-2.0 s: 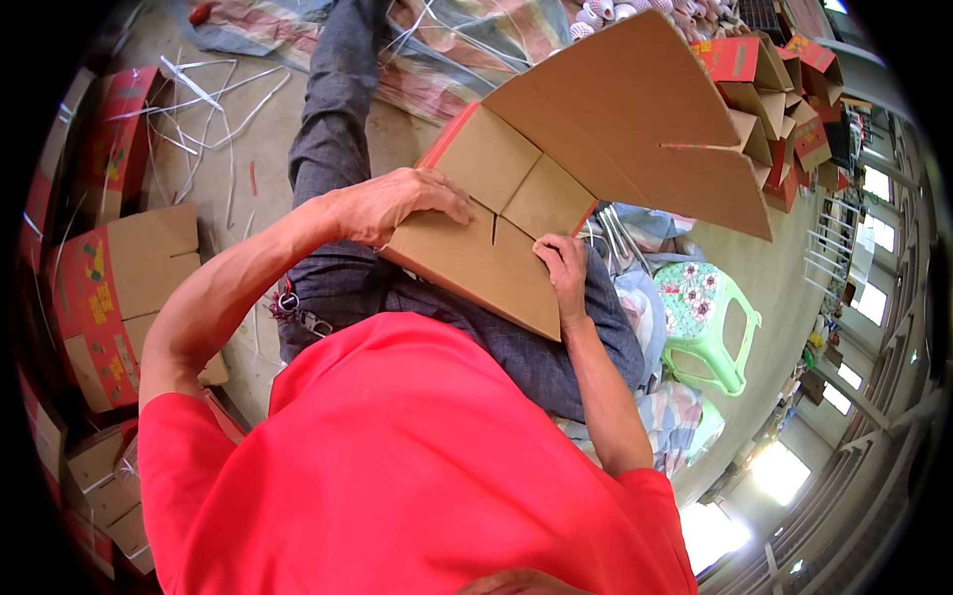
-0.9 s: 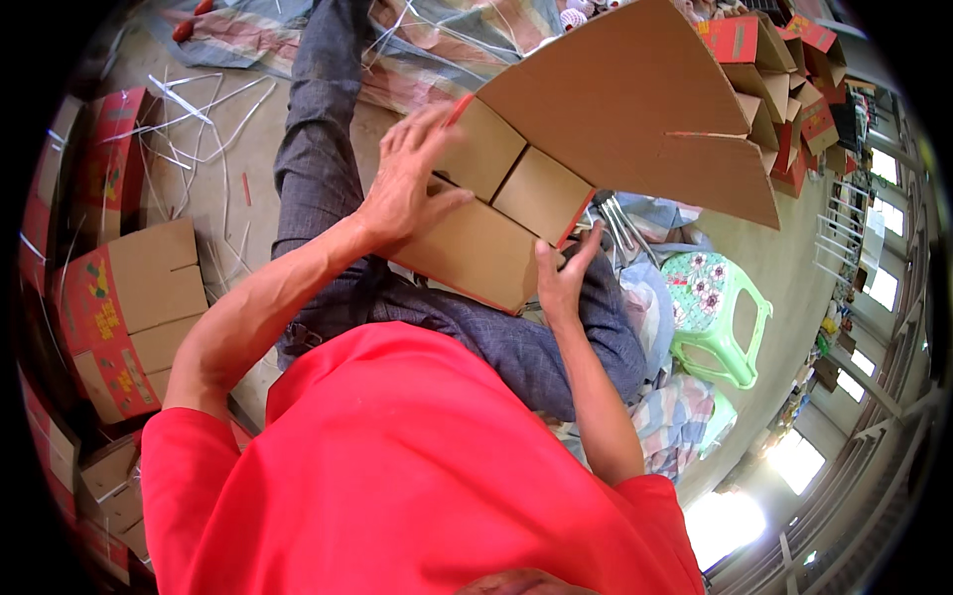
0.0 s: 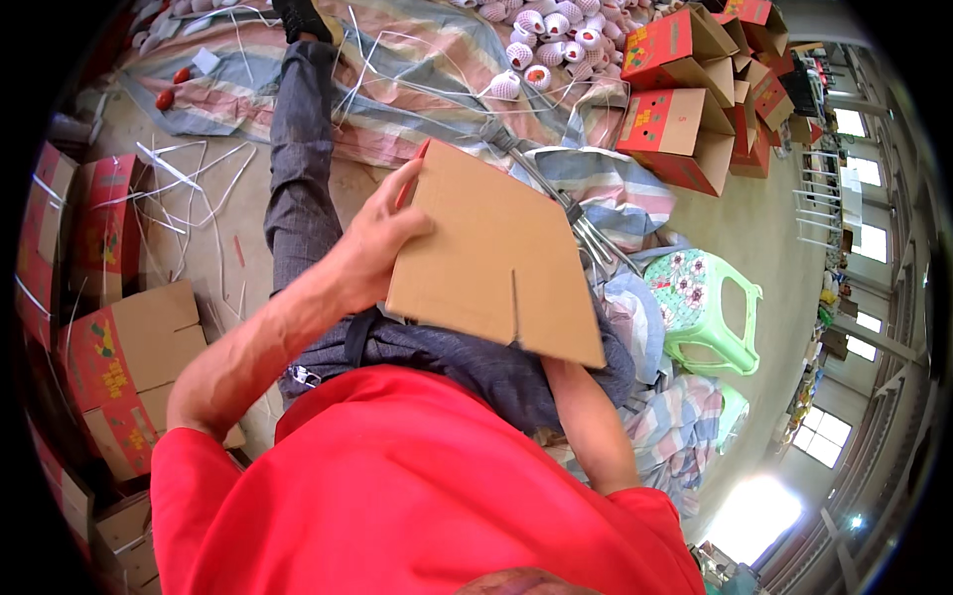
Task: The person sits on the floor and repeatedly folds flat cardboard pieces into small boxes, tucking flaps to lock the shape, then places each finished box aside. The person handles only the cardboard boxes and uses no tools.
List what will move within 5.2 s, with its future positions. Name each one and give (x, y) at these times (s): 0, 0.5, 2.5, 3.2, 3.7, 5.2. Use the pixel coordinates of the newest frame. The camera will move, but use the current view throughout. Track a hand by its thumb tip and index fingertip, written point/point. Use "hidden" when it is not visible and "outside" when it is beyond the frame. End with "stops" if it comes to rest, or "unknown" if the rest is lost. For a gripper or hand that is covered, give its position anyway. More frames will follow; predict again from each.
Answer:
red and brown cardboard box: (484, 245) (482, 231) (428, 243) (435, 267) (442, 250) (477, 223)
left hand: (433, 224)/(436, 172) (481, 194)/(497, 177) (409, 180)/(401, 139) (439, 228)/(450, 211) (431, 281)/(457, 220) (454, 266)/(464, 228)
right hand: (519, 267)/(523, 252) (513, 263)/(522, 244) (509, 227)/(506, 183) (499, 263)/(507, 220) (455, 276)/(484, 226) (521, 231)/(557, 202)

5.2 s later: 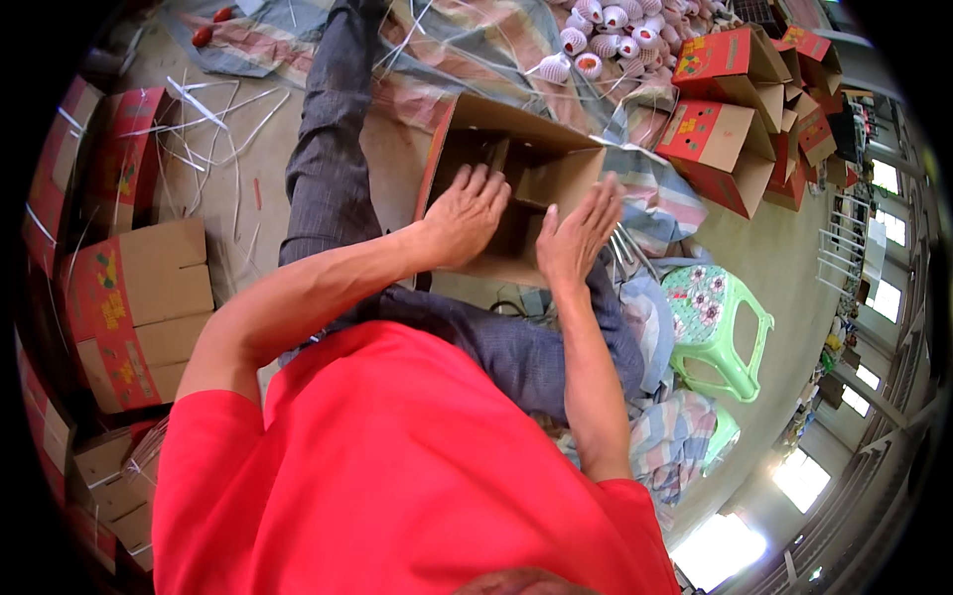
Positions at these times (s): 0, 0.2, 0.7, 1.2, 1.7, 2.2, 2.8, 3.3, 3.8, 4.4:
red and brown cardboard box: (509, 190) (513, 190) (517, 192) (491, 153) hidden hidden hidden hidden hidden hidden
red and brown cardboard box: (137, 312) (137, 312) (137, 312) (137, 312) (137, 312) (137, 312) (137, 312) (123, 338) (125, 333) (130, 341)
left hand: (477, 231)/(495, 193) (472, 209)/(485, 175) (476, 209)/(496, 158) (416, 228)/(430, 221) (824, 77)/(807, 51) (627, 140)/(675, 82) (167, 334)/(156, 355) (166, 352)/(166, 384) (167, 370)/(171, 371) (196, 339)/(189, 343)
right hand: (555, 207)/(596, 184) (564, 201)/(601, 185) (576, 218)/(576, 207) (682, 167)/(669, 147) (829, 261)/(827, 253) (711, 143)/(722, 127) (461, 148)/(475, 126) (431, 216)/(445, 195) (422, 215)/(435, 195) (420, 203)/(427, 184)

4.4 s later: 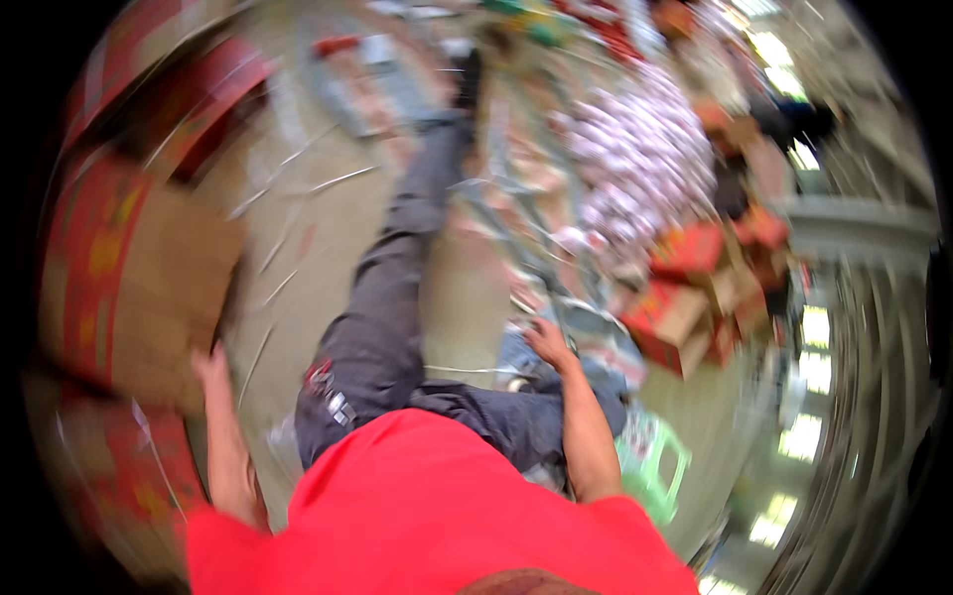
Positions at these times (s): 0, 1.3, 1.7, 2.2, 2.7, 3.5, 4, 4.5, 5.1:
red and brown cardboard box: (137, 283) (496, 218) (630, 242) (638, 321) (620, 351) (633, 358) (639, 357) (659, 376) (622, 380)
left hand: (217, 334)/(203, 332) (318, 364)/(300, 347) (677, 188)/(670, 152) (754, 311)/(741, 295) (761, 355)/(758, 334) (651, 417)/(672, 411) (651, 445)/(705, 436) (612, 513)/(640, 482) (649, 407)/(655, 370)
right hand: (525, 332)/(526, 318) (564, 330)/(565, 315) (583, 351)/(589, 338) (741, 337)/(739, 320) (795, 325)/(793, 305) (763, 329)/(767, 304) (757, 330)/(759, 309) (749, 349)/(754, 319) (684, 391)/(712, 342)

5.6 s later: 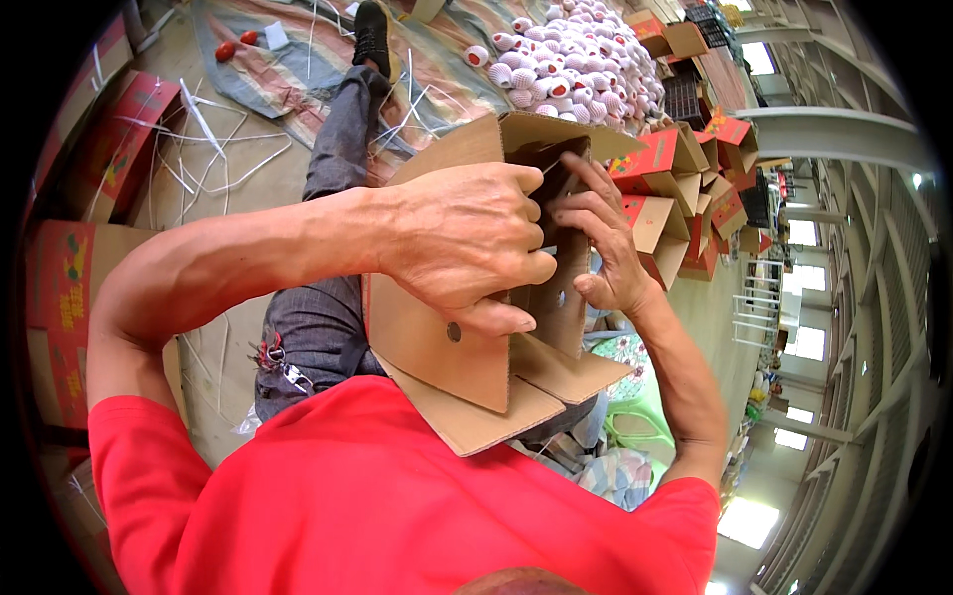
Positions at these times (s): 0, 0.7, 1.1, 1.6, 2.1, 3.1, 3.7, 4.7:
red and brown cardboard box: (491, 283) (489, 267) (499, 262) (512, 254) (494, 272) (480, 260) (479, 244) (478, 244)
left hand: (515, 320)/(498, 263) (529, 297)/(507, 261) (522, 275)/(528, 254) (504, 256)/(502, 249) (498, 254)/(516, 218) (491, 263)/(499, 219) (451, 248)/(408, 181) (453, 220)/(442, 151)
right hand: (561, 275)/(556, 189) (481, 246)/(474, 220) (518, 246)/(518, 216) (565, 220)/(578, 190) (518, 243)/(538, 225) (488, 245)/(488, 222) (504, 232)/(525, 215) (509, 275)/(530, 257)

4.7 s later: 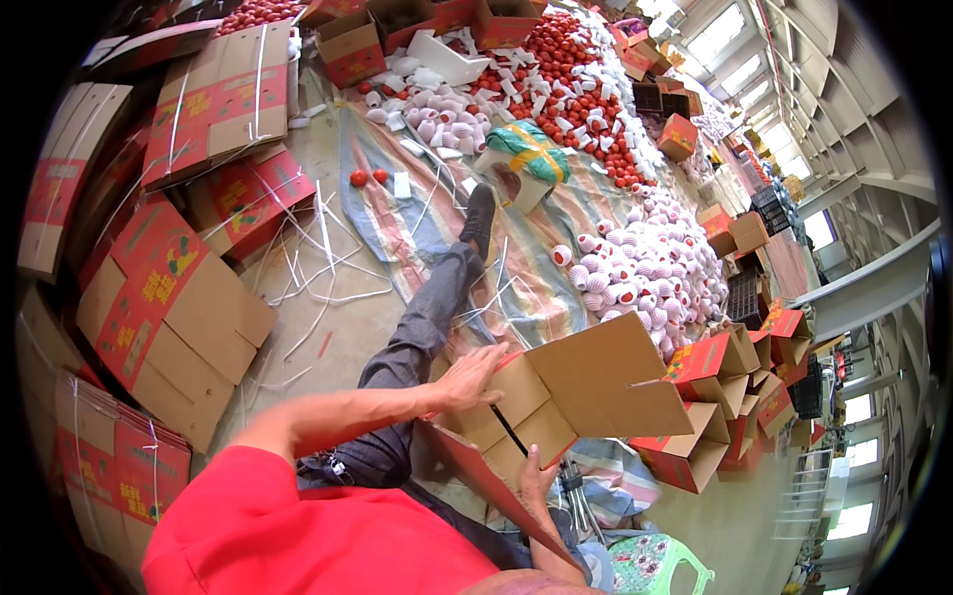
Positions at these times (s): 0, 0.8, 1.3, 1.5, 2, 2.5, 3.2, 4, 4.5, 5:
red and brown cardboard box: (514, 416) (509, 418) (514, 421) (508, 419) (495, 421) (494, 425) (498, 425) (519, 419) (541, 428) (539, 423)
left hand: (499, 394)/(504, 343) (721, 331)/(710, 294) (729, 318)/(706, 307) (723, 336)/(700, 325) (718, 337)/(698, 329) (703, 344)/(703, 289) (710, 342)/(708, 289) (487, 449)/(500, 441) (531, 391)/(531, 388) (512, 382)/(543, 381)
right hand: (532, 447)/(554, 438) (540, 443)/(556, 435) (541, 443)/(557, 434) (535, 446)/(553, 439) (526, 453)/(547, 447) (525, 453)/(545, 446) (529, 454)/(548, 446) (537, 452)/(559, 443) (557, 430)/(576, 424) (557, 424)/(566, 417)

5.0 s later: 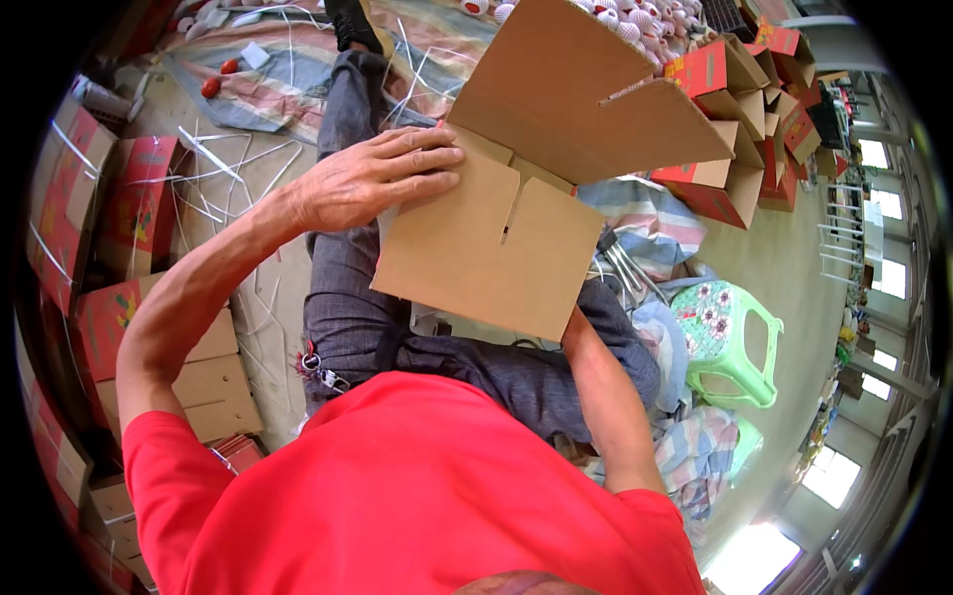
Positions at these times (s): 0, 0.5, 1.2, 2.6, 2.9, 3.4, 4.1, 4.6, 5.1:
red and brown cardboard box: (494, 231) (469, 221) (449, 246) (469, 239) (476, 231) (484, 228) (479, 223) (476, 244) (505, 234)
left hand: (406, 201)/(452, 175) (402, 247)/(437, 210) (379, 258)/(411, 229) (449, 243)/(435, 227) (454, 212)/(426, 155) (459, 214)/(432, 168) (487, 70)/(482, 58) (459, 167)/(480, 125) (462, 259)/(491, 225)
right hand: (529, 214)/(543, 195) (527, 217)/(527, 201) (490, 292)/(493, 276) (545, 281)/(535, 272) (533, 267)/(553, 252) (538, 252)/(544, 235) (527, 256)/(550, 239) (522, 259)/(542, 236) (535, 277)/(543, 255)

